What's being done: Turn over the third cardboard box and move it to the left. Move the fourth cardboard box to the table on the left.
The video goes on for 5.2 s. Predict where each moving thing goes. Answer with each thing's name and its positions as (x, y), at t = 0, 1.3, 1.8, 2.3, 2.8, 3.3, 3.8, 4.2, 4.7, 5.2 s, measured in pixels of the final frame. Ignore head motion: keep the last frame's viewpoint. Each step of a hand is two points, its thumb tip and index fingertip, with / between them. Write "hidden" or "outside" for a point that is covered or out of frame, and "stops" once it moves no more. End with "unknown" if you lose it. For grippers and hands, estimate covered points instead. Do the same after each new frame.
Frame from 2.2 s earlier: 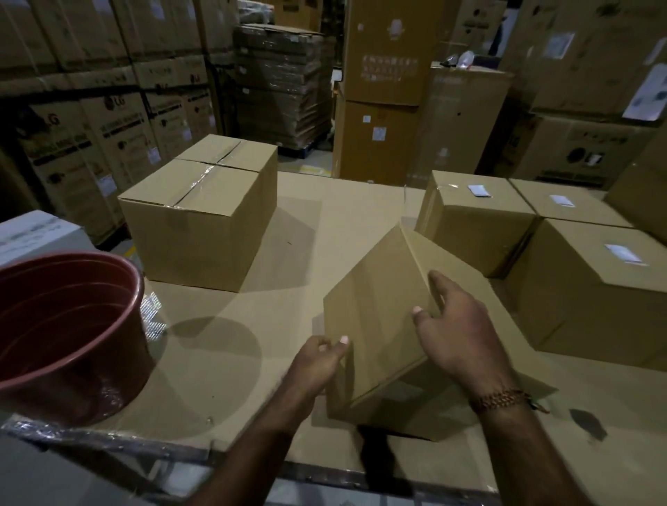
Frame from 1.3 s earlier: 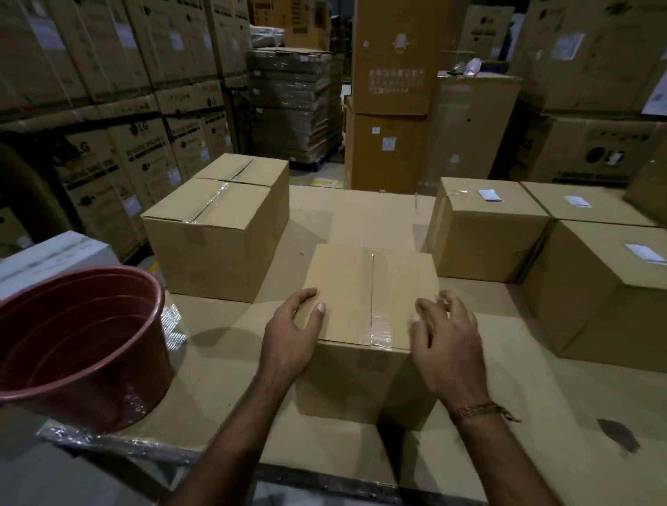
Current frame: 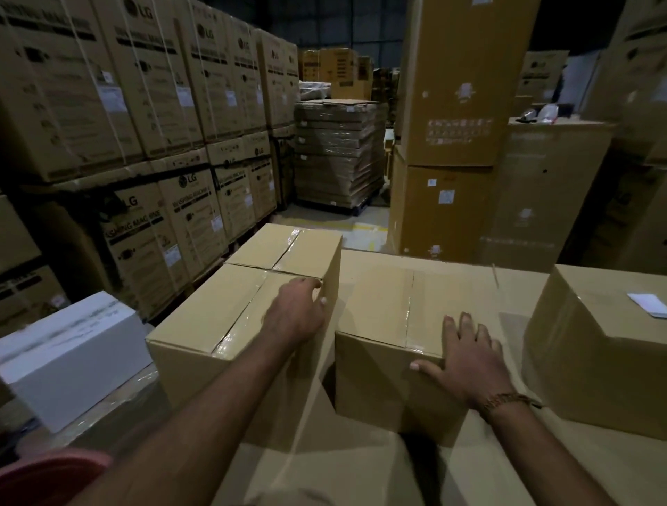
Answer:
taped brown cardboard box: (404, 349) (381, 298) (378, 297) stops
taped brown cardboard box: (604, 344) (604, 344) (604, 344) (604, 344) (604, 344) (592, 338) (583, 343) (565, 355) (558, 382) (559, 384)
white barcode label: (649, 304) (649, 304) (649, 304) (649, 304) (649, 304) (649, 304) (649, 304) (649, 304) (626, 352) (616, 352)
left hand: (325, 298)/(319, 281) (324, 295)/(325, 267) (331, 282)/(327, 260) (476, 322)/(477, 296) outside outside/(661, 326) (655, 354)/(617, 323) (621, 353)/(599, 339) (625, 400)/(610, 392) (618, 408)/(607, 396)
right hand: (408, 358)/(450, 311) (380, 296)/(410, 263) (384, 291)/(416, 253) (587, 400)/(597, 384) outside outside outside outside outside (640, 374)/(626, 337)

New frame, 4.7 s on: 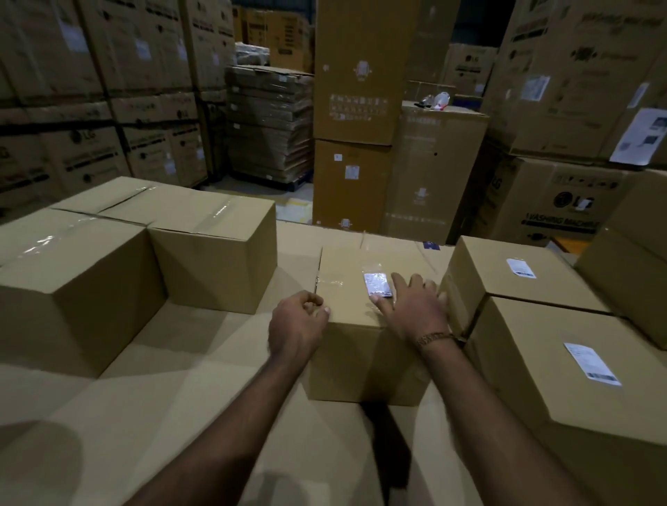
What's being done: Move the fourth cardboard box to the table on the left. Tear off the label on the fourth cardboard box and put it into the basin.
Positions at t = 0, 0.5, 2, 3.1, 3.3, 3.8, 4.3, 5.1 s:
taped brown cardboard box: (373, 321) (375, 323) (266, 443) (269, 443) (267, 443) (267, 442) stops
white barcode label: (376, 284) (370, 284) (162, 426) (166, 445) stops
left hand: (327, 307)/(322, 304) (319, 313)/(317, 306) (149, 440)/(176, 399) (152, 458)/(174, 381) (152, 457)/(170, 378) (149, 462)/(171, 385) (167, 393)/(173, 398) (170, 386)/(175, 388)
right hand: (375, 292)/(394, 275) (354, 292)/(370, 270) (159, 444)/(187, 405) (182, 431)/(197, 405) (185, 424)/(207, 387) (186, 424)/(203, 386) (186, 422)/(204, 386) (186, 424)/(202, 392)

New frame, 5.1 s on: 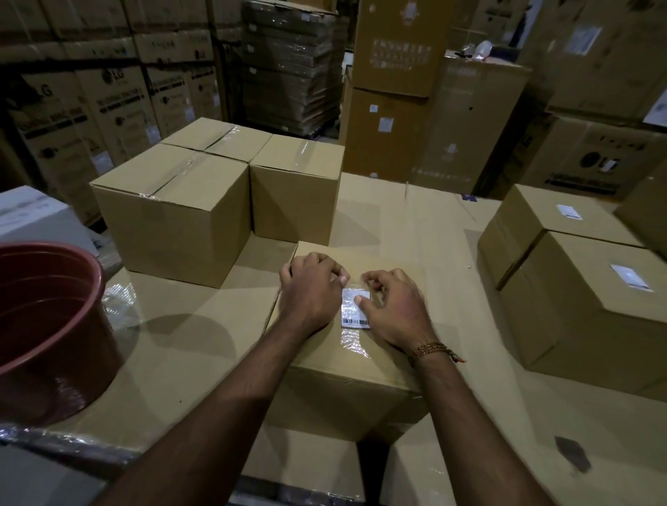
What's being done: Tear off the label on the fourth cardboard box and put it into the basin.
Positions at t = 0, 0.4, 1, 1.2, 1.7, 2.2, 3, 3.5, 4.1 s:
left hand: (342, 272)/(343, 275) (352, 284)/(342, 267) (353, 290)/(345, 284) (353, 290)/(346, 276) (351, 289)/(346, 286) (351, 268)/(344, 270) (352, 313)/(343, 313) (355, 317)/(342, 312) (355, 321)/(346, 315)
right hand: (357, 298)/(361, 279) (353, 296)/(362, 285) (356, 297)/(364, 285) (356, 297)/(366, 289) (353, 297)/(366, 283) (349, 322)/(368, 303) (350, 329)/(367, 294) (351, 330)/(369, 291) (357, 335)/(361, 309)

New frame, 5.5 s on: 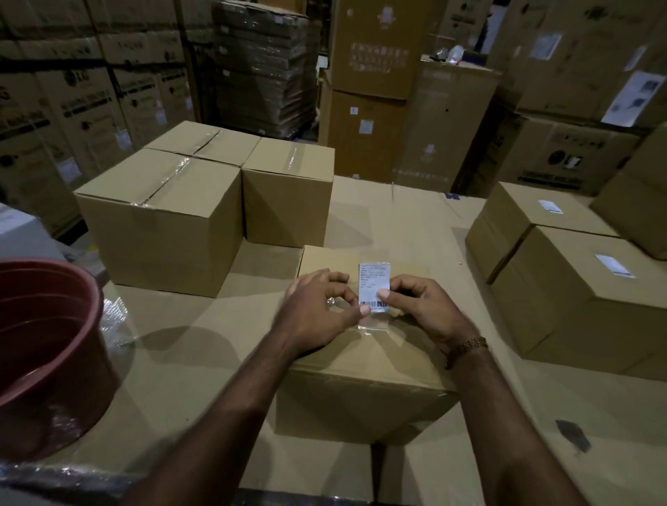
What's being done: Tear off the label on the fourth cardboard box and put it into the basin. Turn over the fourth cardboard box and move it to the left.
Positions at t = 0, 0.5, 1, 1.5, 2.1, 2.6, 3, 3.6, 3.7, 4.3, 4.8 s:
taped brown cardboard box: (365, 347) (372, 345) (372, 345) (372, 345) (372, 345) (372, 345) (372, 345) (372, 345) (372, 345) (374, 344) (351, 300)
white barcode label: (374, 286) (357, 261) (165, 257) (35, 303) (37, 349) (18, 398) stops
left hand: (368, 307)/(355, 309) (292, 285)/(270, 243) (34, 283)/(32, 256) outside outside outside outside (255, 309)/(247, 277) (279, 324)/(267, 292) (314, 316)/(301, 285) (314, 274)/(309, 233)
right hand: (381, 295)/(379, 298) (362, 277)/(364, 284) (140, 276)/(157, 270) outside/(1, 310) outside outside/(11, 327) (28, 301)/(37, 307) (308, 322)/(325, 311) (322, 332)/(350, 309) (352, 316)/(390, 302) (340, 287)/(398, 273)

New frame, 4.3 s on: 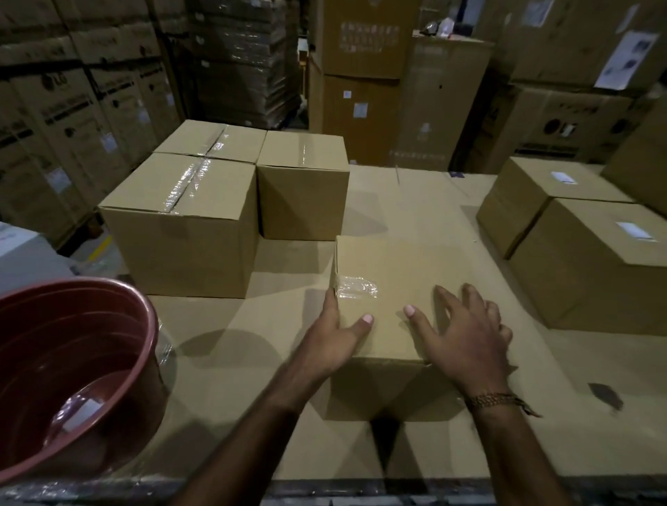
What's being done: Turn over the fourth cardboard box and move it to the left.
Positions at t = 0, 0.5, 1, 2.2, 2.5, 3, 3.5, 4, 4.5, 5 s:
taped brown cardboard box: (406, 329) (380, 288) (433, 328) (366, 291) (349, 282) (316, 258) (304, 244) (305, 241) (295, 238) (295, 238)
left hand: (371, 309)/(349, 280) (370, 267)/(358, 227) (451, 286)/(459, 230) (409, 291)/(387, 267) (366, 272)/(345, 255) (277, 263)/(259, 206) (249, 237)/(244, 206) (240, 232)/(241, 213) (244, 218)/(248, 190) (421, 202)/(411, 184)
right hand: (410, 305)/(437, 287) (399, 278)/(443, 259) (471, 289)/(530, 199) (441, 272)/(451, 250) (410, 259)/(421, 237) (358, 226)/(374, 211) (331, 209)/(349, 196) (327, 207)/(345, 193) (345, 191)/(368, 180) (473, 222)/(473, 214)

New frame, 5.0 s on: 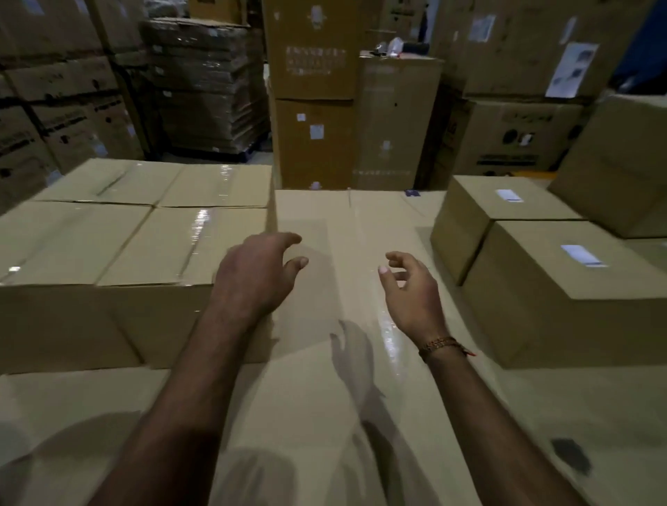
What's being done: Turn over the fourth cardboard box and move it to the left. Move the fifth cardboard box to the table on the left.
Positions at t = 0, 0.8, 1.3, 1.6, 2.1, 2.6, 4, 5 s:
brown cardboard box with white label: (620, 165) (620, 165) (620, 165) (620, 165) (620, 165) (596, 191) (507, 209) (365, 382)
left hand: (307, 252)/(299, 228) (575, 274)/(538, 252) (569, 275)/(544, 265) (584, 275)/(560, 263) outside/(627, 153) outside (629, 101)/(600, 80) (309, 479)/(308, 475)
right hand: (386, 266)/(388, 255) (638, 276)/(657, 259) (635, 284)/(643, 275) (644, 282)/(652, 268) outside outside outside (511, 498)/outside

